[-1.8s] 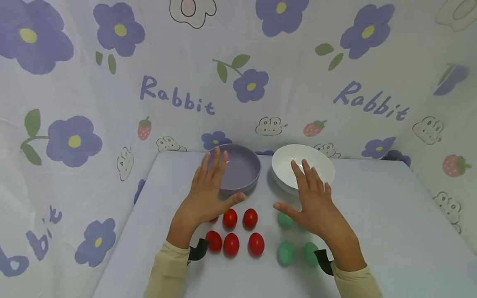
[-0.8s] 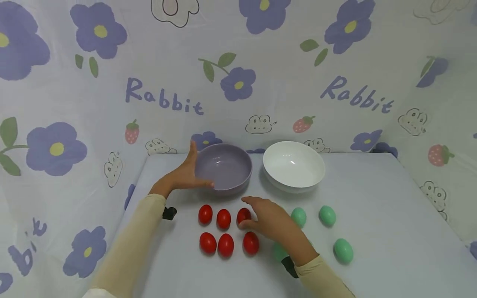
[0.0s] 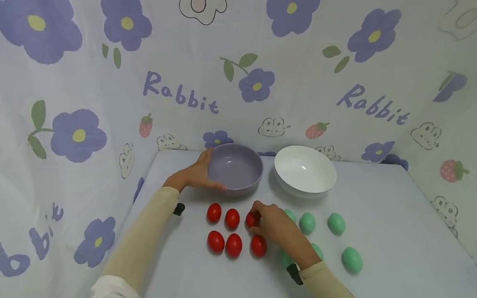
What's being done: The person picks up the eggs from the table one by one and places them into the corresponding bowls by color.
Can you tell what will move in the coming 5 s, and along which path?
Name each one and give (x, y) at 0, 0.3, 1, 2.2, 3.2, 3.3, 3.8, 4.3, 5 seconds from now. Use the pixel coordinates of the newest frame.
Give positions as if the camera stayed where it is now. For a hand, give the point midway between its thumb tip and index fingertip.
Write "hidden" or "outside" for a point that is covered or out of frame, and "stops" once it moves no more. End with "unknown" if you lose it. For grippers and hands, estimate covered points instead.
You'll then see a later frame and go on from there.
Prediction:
red egg: (252, 220) (249, 203) (227, 154) (220, 166) (233, 171) stops
red egg: (258, 246) (258, 246) (258, 246) (258, 246) (258, 246) (258, 246) (258, 246) (263, 244) (258, 167)
right hand: (255, 216) (250, 201) (232, 155) (223, 166) (251, 152) (259, 156) (262, 218) (262, 238) (259, 168)

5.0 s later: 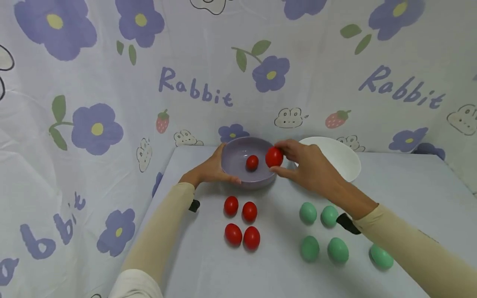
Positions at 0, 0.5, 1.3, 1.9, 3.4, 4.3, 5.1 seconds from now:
red egg: (274, 158) (262, 138) (256, 162) (254, 161) stops
right hand: (274, 160) (263, 141) (256, 161) (255, 159) (290, 143) (252, 227) (252, 227)

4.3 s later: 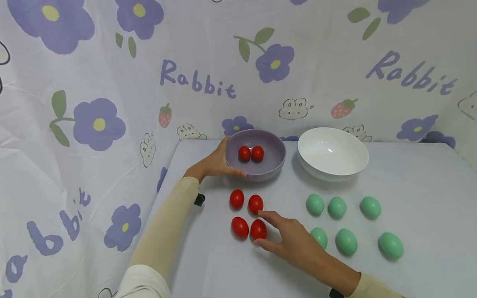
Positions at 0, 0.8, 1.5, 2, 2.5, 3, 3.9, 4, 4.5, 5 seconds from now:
red egg: (258, 231) (259, 227) (276, 131) (271, 136) (268, 150) stops
right hand: (259, 220) (259, 220) (274, 135) (269, 137) (265, 152) (264, 155) (256, 145) (253, 142) (242, 163) (241, 216)

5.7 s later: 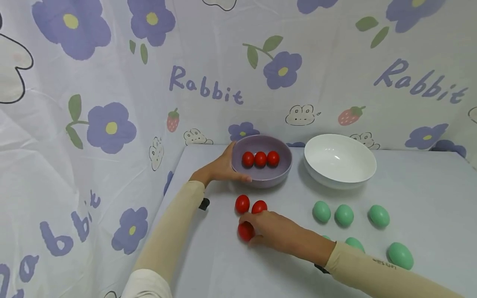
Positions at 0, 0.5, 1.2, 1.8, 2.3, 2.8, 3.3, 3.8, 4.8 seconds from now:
red egg: (246, 231) (241, 226) (255, 143) (246, 134) (242, 163) (241, 168) stops
right hand: (249, 229) (245, 220) (256, 146) (248, 137) (245, 165) (246, 170) (247, 162) (262, 136) (261, 178)

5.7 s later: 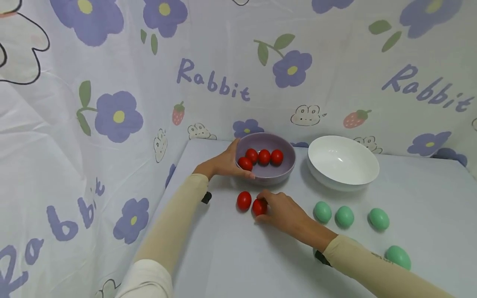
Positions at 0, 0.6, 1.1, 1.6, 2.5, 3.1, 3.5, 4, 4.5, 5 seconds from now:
red egg: (259, 207) (266, 173) (266, 150) (260, 162) (258, 164) (263, 166) stops
right hand: (260, 204) (266, 175) (265, 153) (260, 166) (260, 165) (263, 156) (268, 127) (269, 115) (255, 157) (246, 192)

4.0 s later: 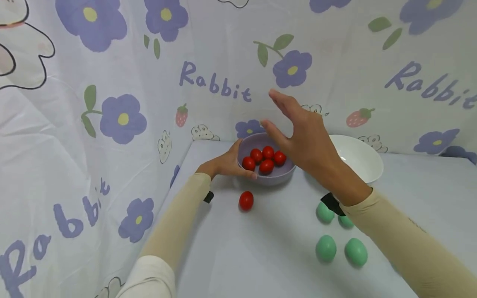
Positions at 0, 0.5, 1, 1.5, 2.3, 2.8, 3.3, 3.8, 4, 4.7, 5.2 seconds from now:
red egg: (246, 200) (246, 200) (246, 200) (246, 200) (255, 188) (281, 141) (277, 160) (273, 165) stops
right hand: (268, 115) (255, 156) (248, 192) (249, 197) (256, 186) (279, 144) (276, 160) (274, 166) (273, 167) (274, 166) (279, 155)

